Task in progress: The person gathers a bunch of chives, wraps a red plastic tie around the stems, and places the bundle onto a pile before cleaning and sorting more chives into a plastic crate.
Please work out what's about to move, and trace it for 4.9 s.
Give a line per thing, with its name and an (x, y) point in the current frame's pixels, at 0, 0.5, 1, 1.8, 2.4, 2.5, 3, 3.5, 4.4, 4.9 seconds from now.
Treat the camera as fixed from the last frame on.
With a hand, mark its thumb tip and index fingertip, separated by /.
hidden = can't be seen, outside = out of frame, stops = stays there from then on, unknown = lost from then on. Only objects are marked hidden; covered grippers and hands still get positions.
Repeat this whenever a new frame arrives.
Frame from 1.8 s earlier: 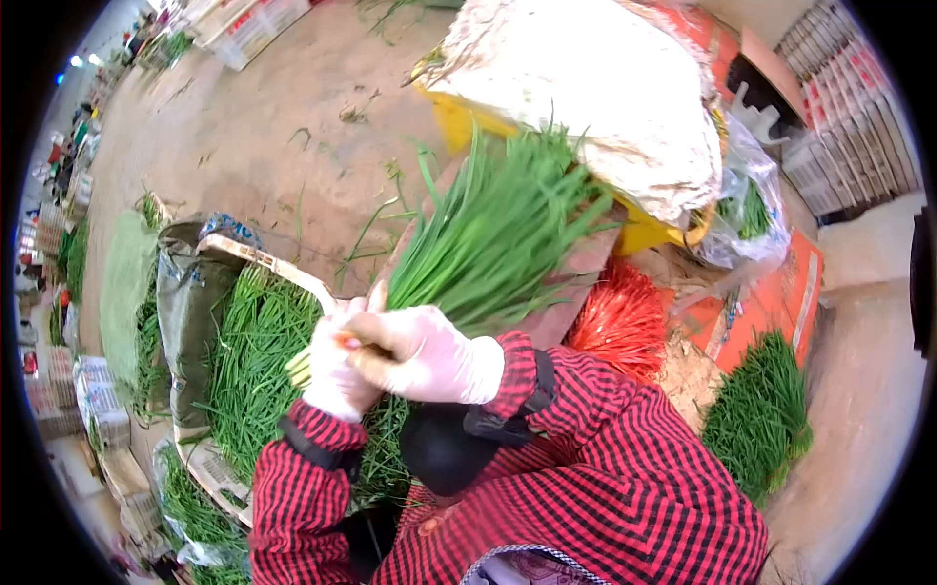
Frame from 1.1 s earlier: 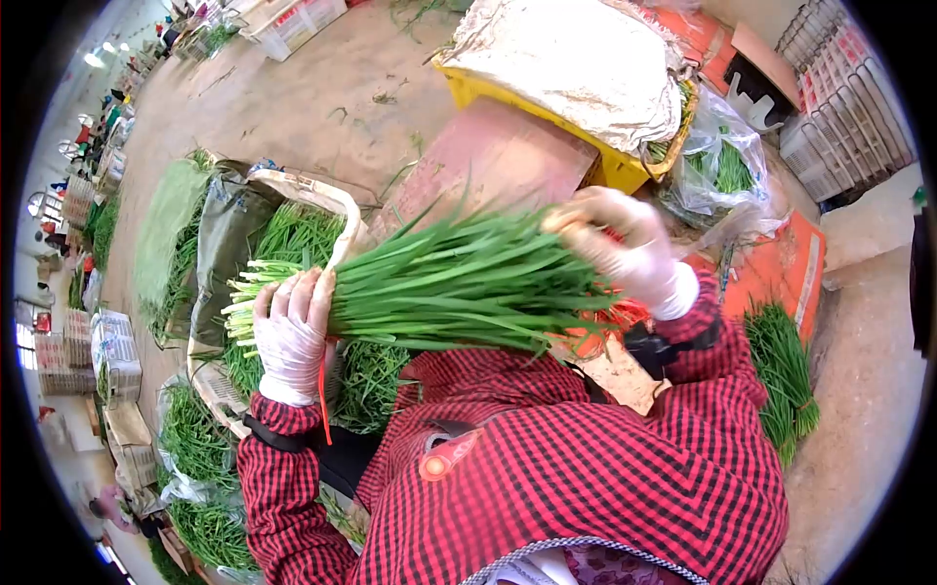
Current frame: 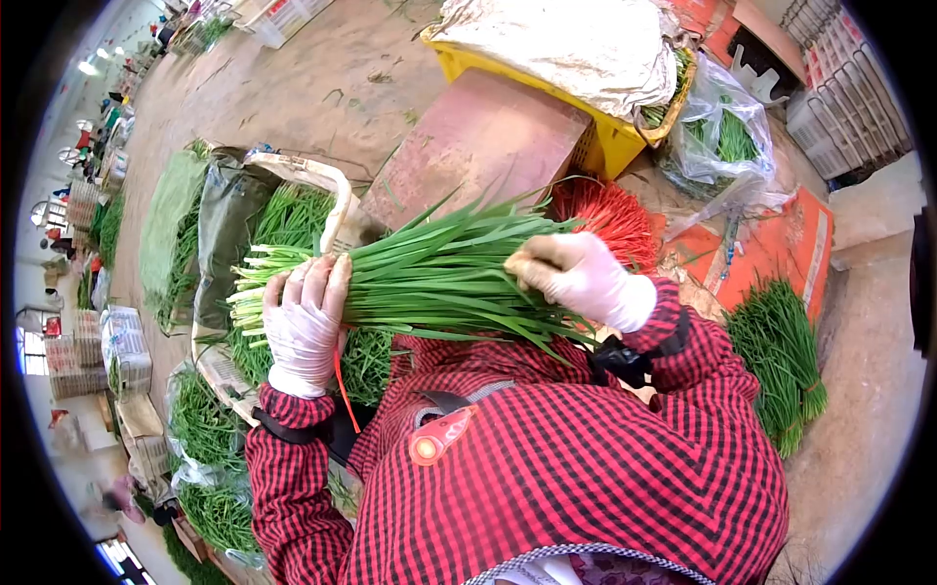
tied bundle of chives: (417, 278) (415, 287) (414, 294) (485, 264) (777, 373) (790, 379) (775, 340) (775, 340) hidden hidden
red plastic tie: (338, 373) (348, 377) (351, 378) (480, 233) (838, 370) (837, 410) hidden hidden hidden hidden
red plastic tie: hidden hidden hidden hidden hidden hidden hidden hidden (471, 148) (434, 127)
left hand: (328, 304)/(342, 257) (335, 311)/(350, 266) (340, 315)/(356, 269) (446, 217)/(502, 184) (380, 211)/(382, 157) (376, 217)/(376, 163) (423, 236)/(439, 190) (572, 199)/(588, 173) (447, 181)/(437, 183) (279, 225)/(265, 223)
right hand: (521, 267)/(520, 266) (472, 286)/(481, 273) (475, 274)/(476, 251) (531, 315)/(510, 240) (819, 376)/(815, 391) (814, 398)/(814, 428) (625, 271)/(624, 277) (610, 237)/(605, 237) (570, 258)/(569, 255) (309, 210)/(301, 202)

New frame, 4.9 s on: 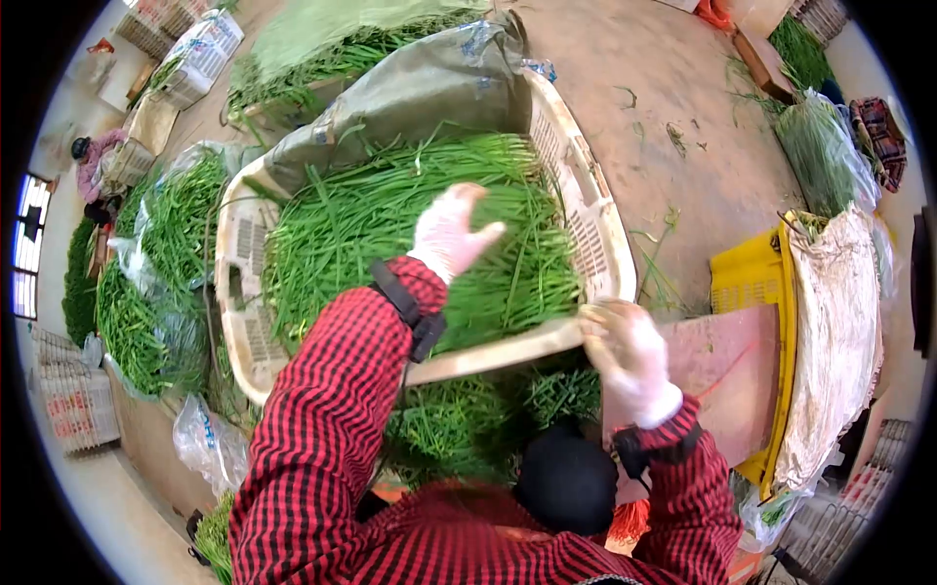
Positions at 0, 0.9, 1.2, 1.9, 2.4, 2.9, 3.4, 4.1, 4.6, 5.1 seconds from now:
loose bunch of chives: (439, 164) (492, 154) (428, 129) (178, 376) (479, 563) (475, 524) (431, 581) outside outside outside
left hand: (501, 228)/(483, 192) (491, 181)/(477, 152) (442, 151)/(431, 125) (192, 351)/(194, 309) (452, 451)/(507, 445) (455, 438)/(513, 441) (457, 570)/(481, 556) outside outside outside
right hand: (593, 337)/(595, 310) (545, 326)/(546, 303) (505, 246)/(535, 180) (179, 510)/(80, 411) (503, 553)/(550, 471) (459, 491)/(515, 459) (486, 554)/(490, 527) (519, 466)/(513, 455) outside (527, 494)/(523, 471)

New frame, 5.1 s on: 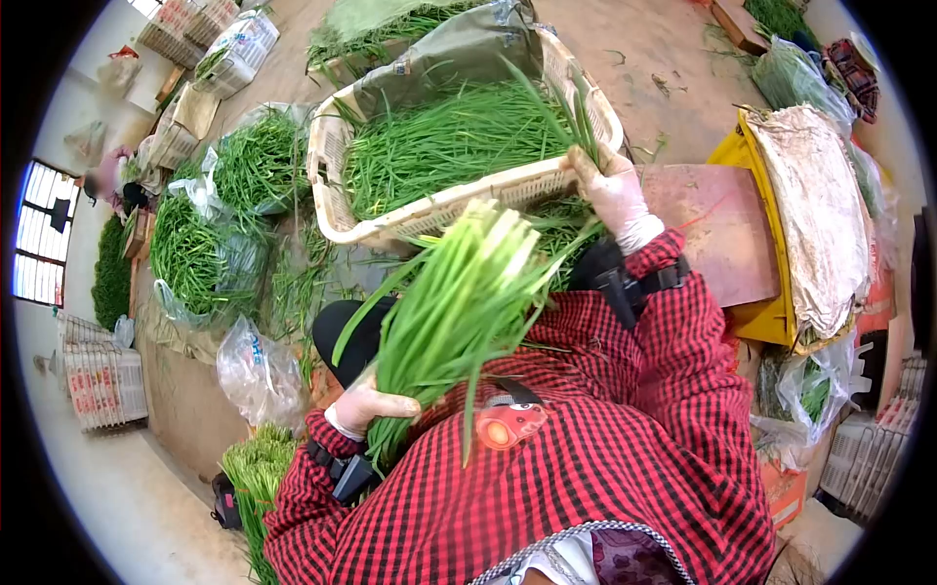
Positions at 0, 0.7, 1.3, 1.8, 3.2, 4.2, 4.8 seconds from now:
loose bunch of chives: (439, 314) (439, 304) (410, 289) (413, 289) (404, 308) (425, 321) (395, 317)
left hand: (418, 409)/(433, 356) (404, 410)/(427, 366) (381, 398)/(401, 359) (386, 401)/(405, 360) (389, 405)/(386, 351) (405, 384)/(402, 334) (360, 369)/(368, 314)
right hand: (566, 156)/(563, 165) (540, 134)/(526, 144) (495, 260)/(497, 249) (477, 261)/(481, 229) (549, 205)/(558, 187) (439, 286)/(451, 257) (521, 239)/(528, 166)

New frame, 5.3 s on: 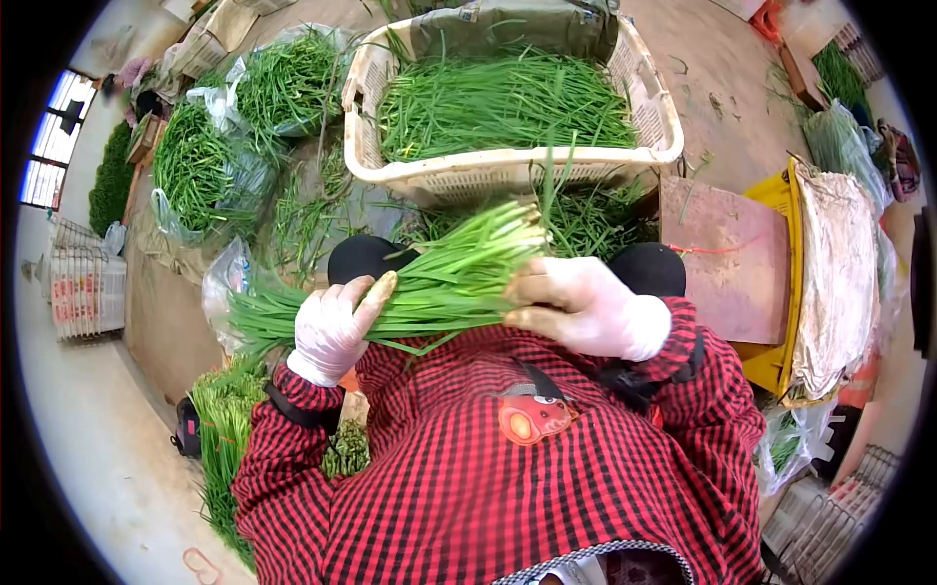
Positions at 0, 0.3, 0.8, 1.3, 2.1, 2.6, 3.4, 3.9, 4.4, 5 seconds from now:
loose bunch of chives: (410, 295) (411, 294) (412, 300) (403, 303) (416, 309) (412, 296) (397, 299) (416, 313) (426, 321) (436, 257)
left hand: (356, 315)/(389, 275) (354, 308)/(380, 272) (359, 307)/(387, 279) (343, 309)/(361, 280) (354, 311)/(375, 282) (347, 311)/(352, 275) (325, 305)/(333, 281) (353, 313)/(374, 292) (359, 316)/(380, 295) (406, 352)/(410, 297)
right hand: (513, 322)/(516, 306) (627, 285)/(626, 301) (493, 286)/(504, 275) (620, 278)/(621, 269) (567, 274)/(566, 251) (586, 217)/(591, 224) (587, 248)/(581, 210) (529, 304)/(527, 270) (564, 232)/(566, 204) (652, 179)/(636, 191)

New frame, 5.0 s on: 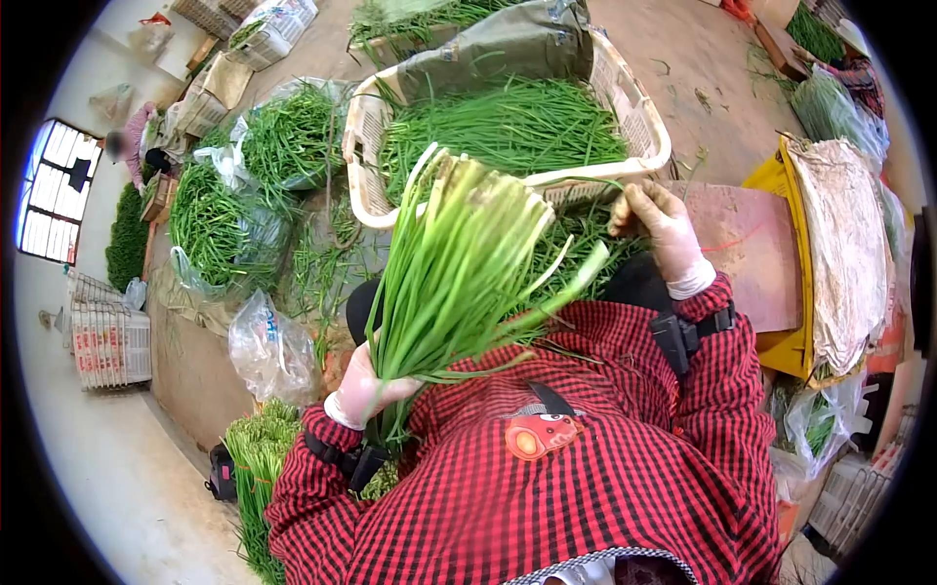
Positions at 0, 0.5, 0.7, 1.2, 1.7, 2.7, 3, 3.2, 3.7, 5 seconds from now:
loose bunch of chives: (439, 292) (442, 278) (448, 283) (483, 320) (438, 282) (431, 275) (447, 274) (445, 274) (459, 277) (626, 214)
left hand: (421, 382)/(420, 331) (441, 371)/(444, 324) (452, 374)/(452, 322) (454, 401)/(474, 347) (426, 359)/(437, 333) (425, 368)/(432, 324) (434, 374)/(442, 327) (430, 377)/(437, 328) (439, 379)/(450, 325) (482, 203)/(500, 200)
right hand: (630, 190)/(618, 204) (516, 245)/(509, 203) (497, 273)/(495, 242) (577, 273)/(581, 274) (569, 261)/(572, 205) (551, 203)/(554, 176) (520, 209)/(511, 210) (581, 170)/(593, 148) (533, 220)/(525, 230) (639, 197)/(589, 180)

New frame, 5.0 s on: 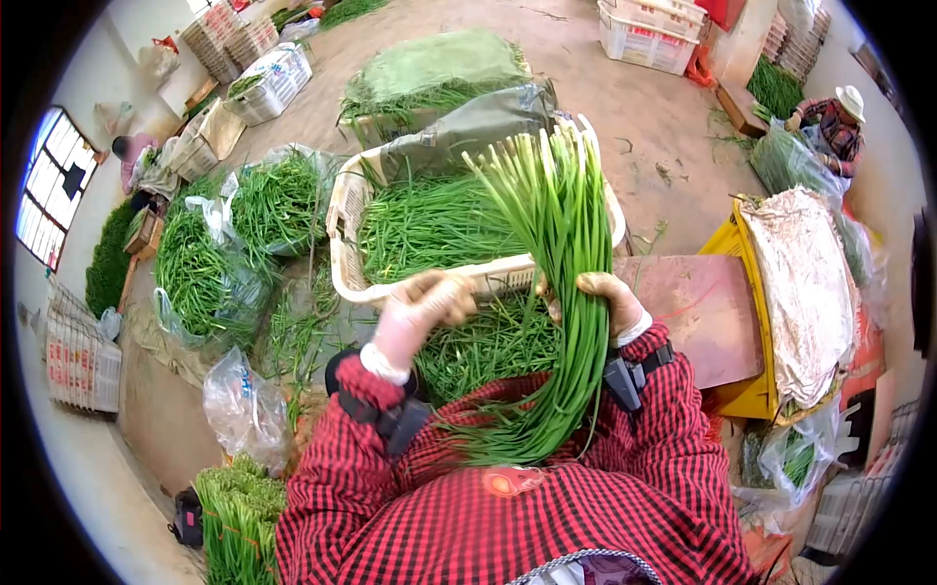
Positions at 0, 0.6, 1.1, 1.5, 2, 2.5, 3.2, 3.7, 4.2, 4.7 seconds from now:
loose bunch of chives: (574, 292) (486, 338) (465, 344) (337, 279) (435, 313) (401, 252) (705, 282) (683, 282) stops
left hand: (455, 286)/(469, 284) (429, 241)/(443, 204) (409, 246)/(438, 180) (227, 193)/(239, 145) (407, 211)/(410, 156) (425, 162)/(421, 123) (701, 251)/(697, 241) (522, 228)/(506, 203) (550, 265)/(563, 224) (553, 262)/(562, 219)
right hand: (584, 278)/(544, 266) (486, 343)/(479, 282) (446, 297)/(441, 298) (537, 299)/(542, 271) (460, 246)/(459, 228) (504, 269)/(526, 163) (700, 293)/(721, 255) (671, 298)/(701, 269) stops

